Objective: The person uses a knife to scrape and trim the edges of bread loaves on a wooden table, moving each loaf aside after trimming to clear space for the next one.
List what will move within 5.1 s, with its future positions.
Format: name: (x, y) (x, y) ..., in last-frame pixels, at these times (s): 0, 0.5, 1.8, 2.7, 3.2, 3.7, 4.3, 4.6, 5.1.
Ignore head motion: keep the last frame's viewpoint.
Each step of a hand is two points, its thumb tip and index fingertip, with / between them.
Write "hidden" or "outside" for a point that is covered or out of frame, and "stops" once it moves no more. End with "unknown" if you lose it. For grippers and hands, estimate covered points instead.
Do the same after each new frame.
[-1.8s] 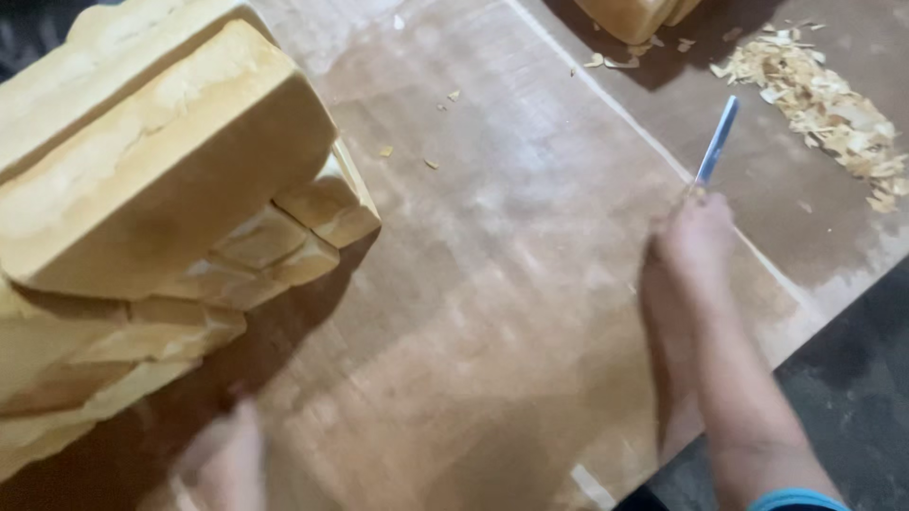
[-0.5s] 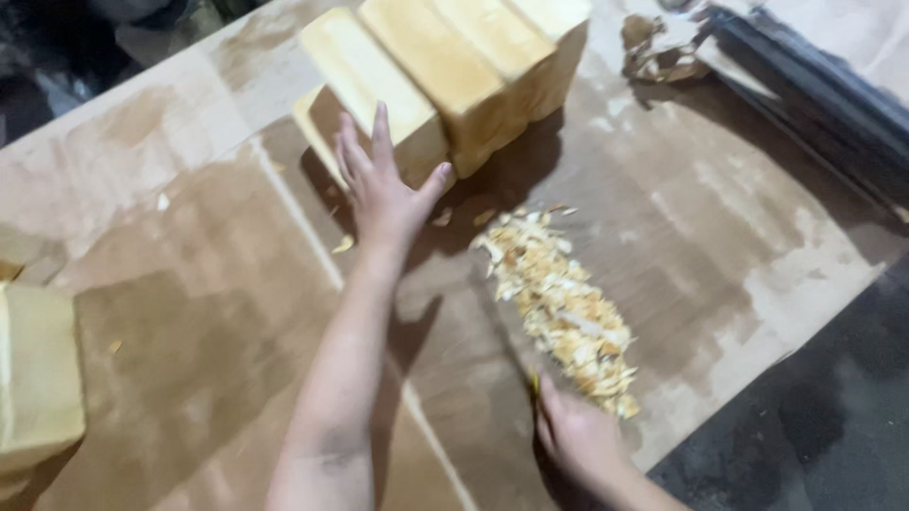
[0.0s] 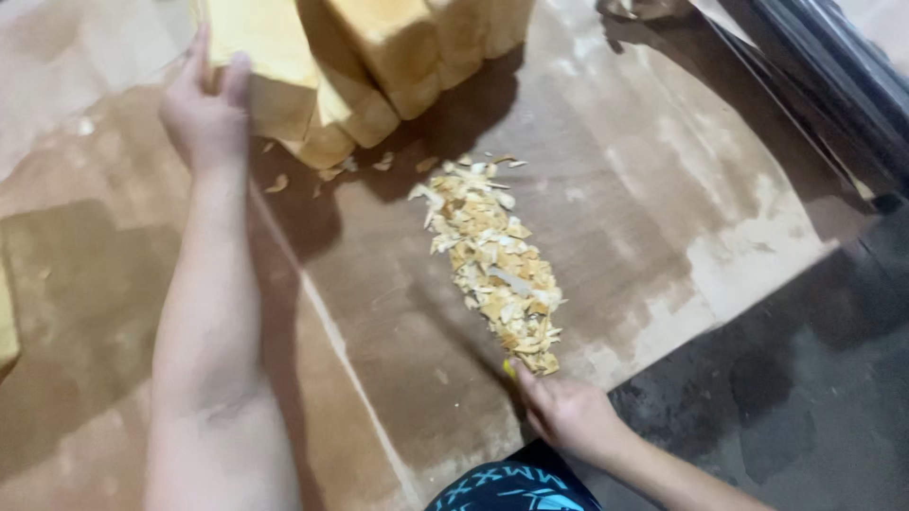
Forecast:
long knife with yellow-green handle: (497, 355) (497, 327) outside (344, 485) (466, 440) outside (428, 477) outside (392, 396)
pale golden bread loaf: (263, 57) outside outside outside outside outside outside outside outside
left hand: (246, 46)/(197, 12) outside/(137, 496) outside outside outside outside outside outside outside
right hand: (530, 402)/(514, 357) (524, 379)/(519, 350) outside (425, 490)/(392, 476) (522, 463)/(495, 444) outside (483, 486)/(460, 472) outside/(416, 507) (371, 466)/(369, 453)

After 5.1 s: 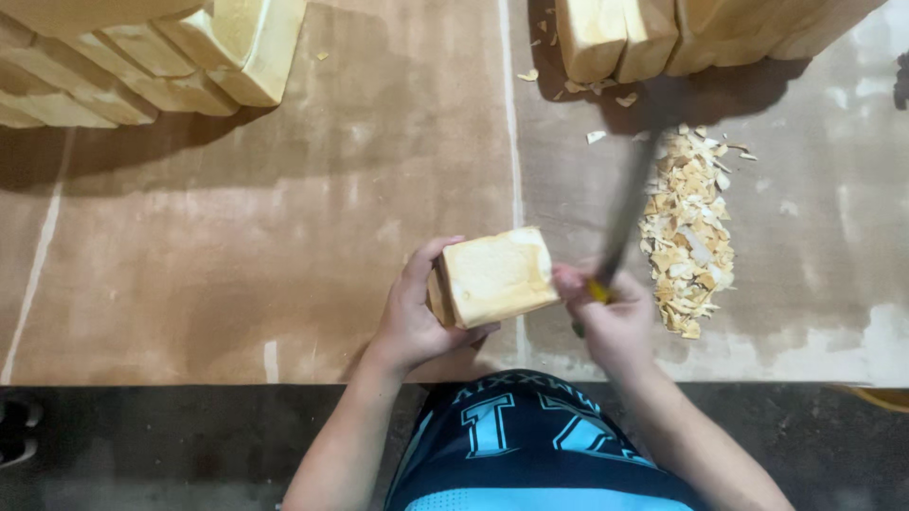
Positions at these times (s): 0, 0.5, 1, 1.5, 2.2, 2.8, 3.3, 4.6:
long knife with yellow-green handle: (621, 234) (572, 287) (518, 292) (568, 234) (559, 316) (532, 304) (559, 298) (549, 297)
pale golden bread loaf: (494, 278) (438, 304) (436, 298) (441, 299) (480, 272) (509, 288) (499, 284) (452, 280)
left hand: (500, 328)/(462, 238) (479, 335)/(460, 249) (382, 360)/(366, 294) (398, 348)/(365, 291) (485, 337)/(453, 244) (512, 349)/(474, 257) (506, 342)/(468, 251) (450, 333)/(428, 258)
right hand: (571, 277)/(564, 273) (597, 328)/(593, 299) (564, 326)/(554, 301) (551, 273)/(548, 268) (606, 349)/(582, 319) (586, 338)/(563, 313) (619, 340)/(602, 312) (578, 329)/(564, 299)

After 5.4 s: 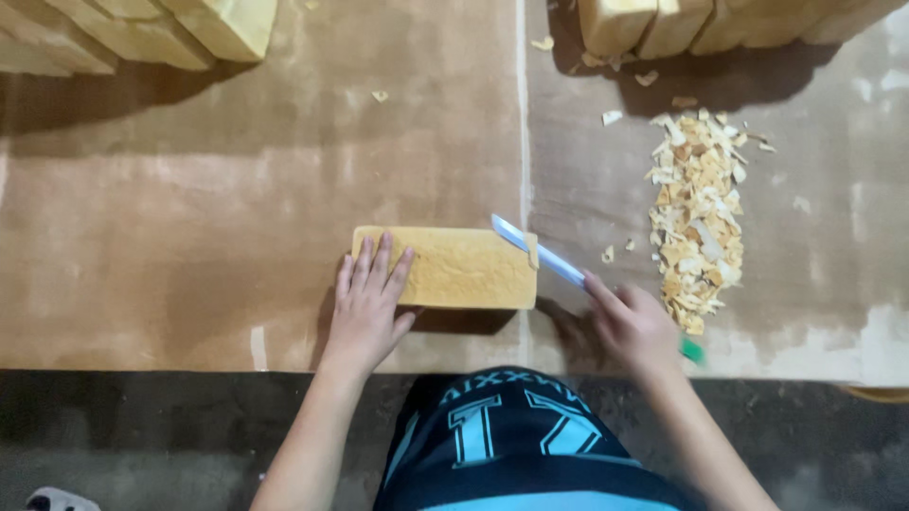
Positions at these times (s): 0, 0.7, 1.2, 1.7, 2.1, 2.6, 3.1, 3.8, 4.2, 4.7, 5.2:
long knife with yellow-green handle: (568, 271) (661, 203) (607, 264) (584, 271) (584, 271) (522, 204) (632, 223) (543, 292) (572, 280) (555, 260) (619, 255)
pale golden bread loaf: (445, 267) (452, 250) (423, 242) (393, 164) (324, 73) (313, 128) stops
pale golden bread loaf: (615, 26) (615, 26) (615, 26) (615, 26) outside (346, 238) (481, 357) (503, 383) (500, 346) (503, 339) (490, 351)
left hand: (415, 312)/(405, 242) (416, 311)/(362, 228) (511, 337)/(521, 266) (387, 238)/(339, 151) (351, 143)/(294, 81) (524, 289)/(552, 200) (478, 336)/(444, 230) (488, 344)/(460, 243) (482, 329)/(446, 238) (476, 344)/(443, 250) (481, 347)/(450, 252)
right hand: (594, 303)/(584, 274) (644, 207)/(640, 194) (600, 286)/(605, 250) (619, 140)/(630, 106) outside (542, 291)/(529, 264) (646, 292)/(643, 252) (595, 349)/(579, 324) (634, 343)/(622, 313) (621, 324)/(611, 296) (611, 310)/(604, 289)

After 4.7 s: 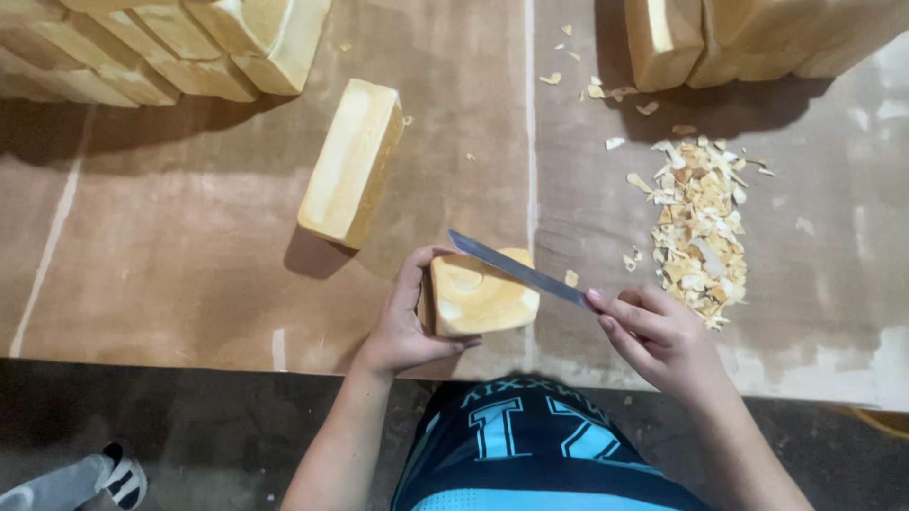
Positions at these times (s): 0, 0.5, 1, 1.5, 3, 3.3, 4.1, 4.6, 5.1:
long knife with yellow-green handle: (561, 290) (625, 287) (596, 236) (576, 294) (593, 262) (599, 252) (611, 251) (448, 123) (612, 192)
pale golden bread loaf: (351, 163) (351, 163) (351, 163) (351, 163) (351, 163) (351, 163) (351, 163) (351, 127) outside
pale golden bread loaf: (483, 292) (474, 295) (479, 291) (474, 293) (518, 304) (445, 292) (422, 262) (397, 196) (375, 23)
left hand: (478, 347)/(448, 260) (481, 346)/(454, 260) (423, 340)/(400, 263) (496, 344)/(452, 249) (516, 353)/(508, 251) (479, 349)/(479, 248) (407, 268)/(399, 223) (406, 237)/(363, 177) (393, 43)/outside
right hand: (614, 332)/(602, 305) (612, 330)/(605, 311) (586, 265)/(569, 251) (618, 326)/(598, 293) (619, 313)/(617, 279) (606, 284)/(603, 261) (594, 280)/(586, 259) (460, 162)/(451, 146) (638, 119)/(651, 90)

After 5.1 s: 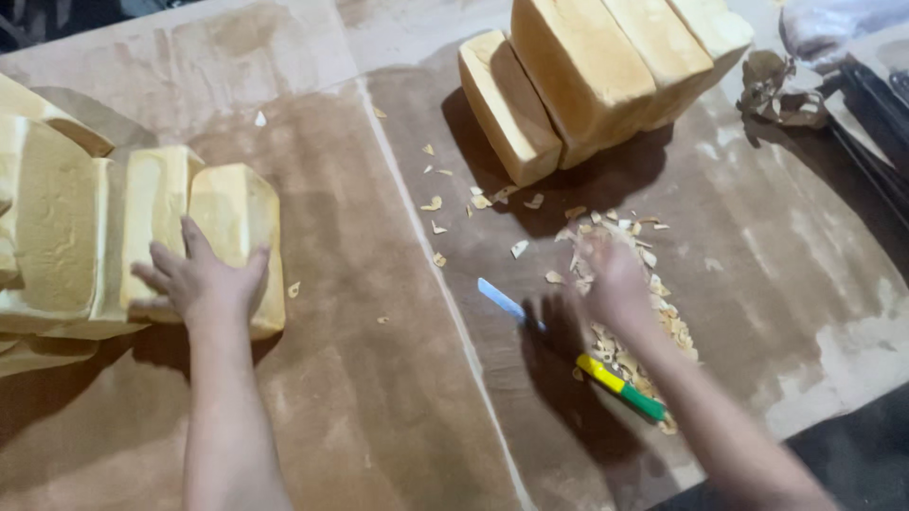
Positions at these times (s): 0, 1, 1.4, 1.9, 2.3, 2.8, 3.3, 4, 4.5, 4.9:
long knife with yellow-green handle: (568, 352) (606, 387) (648, 416) outside (687, 435) (592, 424) outside outside outside outside
pale golden bread loaf: (159, 220) outside stops
pale golden bread loaf: (239, 241) (265, 356) stops
golden-brown bread loaf: (508, 108) (476, 495) outside outside outside outside outside outside outside outside
left hand: (269, 249)/(183, 212) outside/(505, 498) outside outside outside outside outside outside outside outside
right hand: (565, 262)/(570, 236) (630, 419)/(613, 392) (678, 462)/(658, 412) outside (663, 493)/(644, 445) (575, 455)/(550, 427) outside outside outside/(774, 507) outside

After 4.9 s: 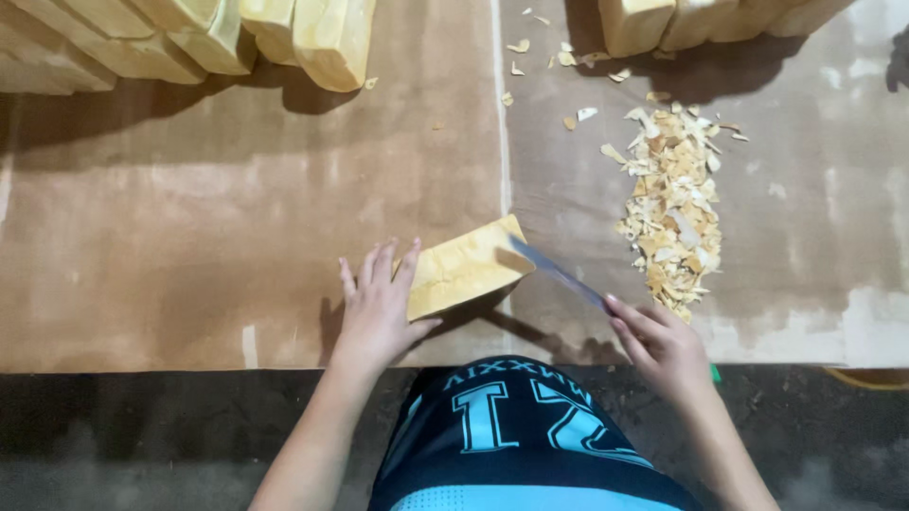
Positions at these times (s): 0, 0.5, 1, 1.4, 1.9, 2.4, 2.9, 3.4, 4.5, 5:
long knife with yellow-green handle: (589, 294) (534, 223) (590, 307) (604, 325) (585, 303) (544, 274) (483, 194) (475, 176) (578, 244) (578, 244)
golden-brown bread loaf: (452, 273) (444, 269) (430, 276) (425, 279) (428, 272) (438, 266) (431, 265) (445, 260) outside outside
golden bread loaf: outside outside outside outside outside outside outside hidden outside (532, 92)
left hand: (439, 331)/(414, 245) (404, 330)/(384, 261) (514, 326)/(514, 275) (515, 316)/(501, 259) (423, 357)/(405, 320) (398, 323)/(380, 242) (399, 299)/(379, 266) (413, 319)/(369, 257) (432, 87)/(390, 58) (484, 213)/(485, 127)
right hand: (609, 326)/(604, 299) (564, 258)/(561, 238) (614, 327)/(603, 300) (619, 344)/(607, 316) (609, 329)/(603, 305) (565, 308)/(559, 282) (488, 225)/(481, 207) (483, 181)/(482, 178) outside (555, 204)/(582, 172)

